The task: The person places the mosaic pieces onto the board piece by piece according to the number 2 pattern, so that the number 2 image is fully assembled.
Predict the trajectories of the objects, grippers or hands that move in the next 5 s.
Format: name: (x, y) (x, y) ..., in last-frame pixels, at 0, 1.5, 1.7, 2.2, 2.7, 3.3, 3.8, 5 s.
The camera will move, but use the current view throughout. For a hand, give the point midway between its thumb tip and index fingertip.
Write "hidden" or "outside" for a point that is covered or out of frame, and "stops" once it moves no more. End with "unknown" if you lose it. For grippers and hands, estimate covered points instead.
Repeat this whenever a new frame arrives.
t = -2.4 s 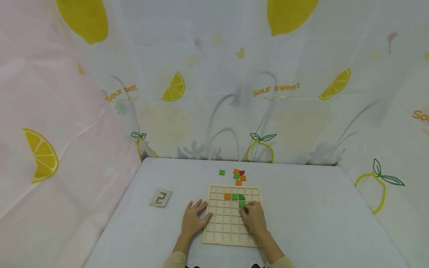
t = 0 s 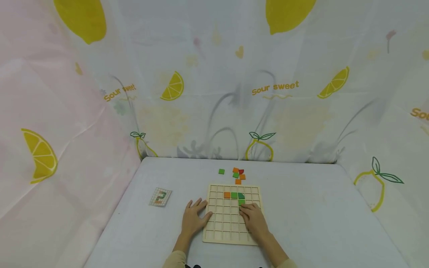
light green square tile: (235, 175) (235, 175) (235, 175) (235, 175) (234, 175) (234, 176) (235, 177) (236, 209)
right hand: (236, 211) (234, 208) (235, 203) (235, 180) (230, 177) (232, 180) (231, 179) (233, 210)

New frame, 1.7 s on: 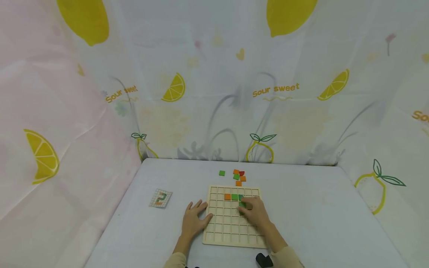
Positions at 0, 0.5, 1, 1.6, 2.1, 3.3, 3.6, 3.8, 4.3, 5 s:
light green square tile: (236, 177) (236, 177) (235, 177) (235, 178) (236, 178) (236, 211) stops
right hand: (236, 204) (235, 181) (230, 178) (233, 182) (231, 180) (233, 212) stops

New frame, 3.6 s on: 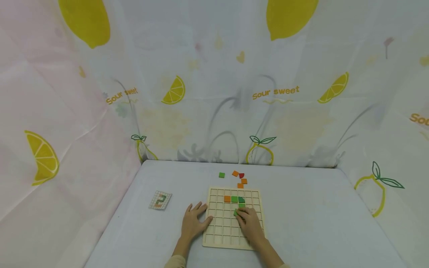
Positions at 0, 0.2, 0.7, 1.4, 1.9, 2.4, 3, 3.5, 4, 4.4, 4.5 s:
right hand: (233, 215) (232, 216) (231, 216) (234, 216) (234, 216) (227, 215) (231, 213) (233, 214) (232, 212) (244, 187) (245, 185)

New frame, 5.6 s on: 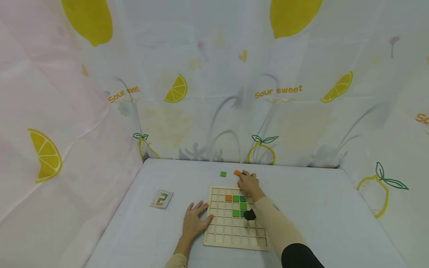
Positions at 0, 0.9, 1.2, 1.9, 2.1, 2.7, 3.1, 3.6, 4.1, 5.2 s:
red quarter-circle tile: (243, 174) (251, 181) (254, 182) (257, 185) (258, 186) (259, 183) (260, 183) (235, 199) (227, 215) (227, 214)
right hand: (236, 177) (245, 181) (251, 184) unknown

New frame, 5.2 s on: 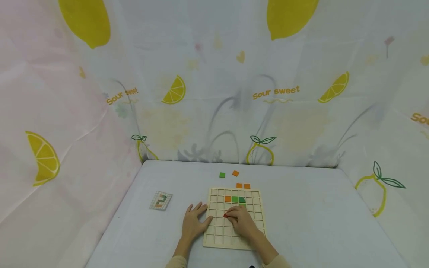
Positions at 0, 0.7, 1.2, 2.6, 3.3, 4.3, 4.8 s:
orange square tile: (247, 186) (247, 186) (247, 186) (247, 186) (247, 185) (250, 184) (238, 201)
right hand: (223, 217) (223, 217) (225, 215) (231, 201) (242, 184) (247, 186) (233, 203)

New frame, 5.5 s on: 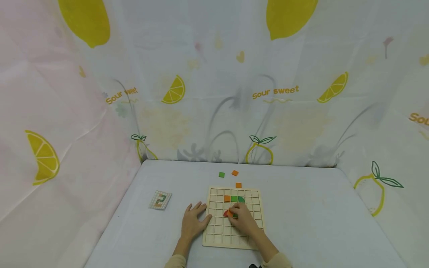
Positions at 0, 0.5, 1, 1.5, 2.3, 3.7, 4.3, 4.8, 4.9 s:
orange square tile: (229, 214) (227, 217) (227, 219) (227, 221) (227, 222) (227, 227) stops
right hand: (225, 215) (222, 216) (221, 221) (222, 222) (221, 221) (221, 233) stops

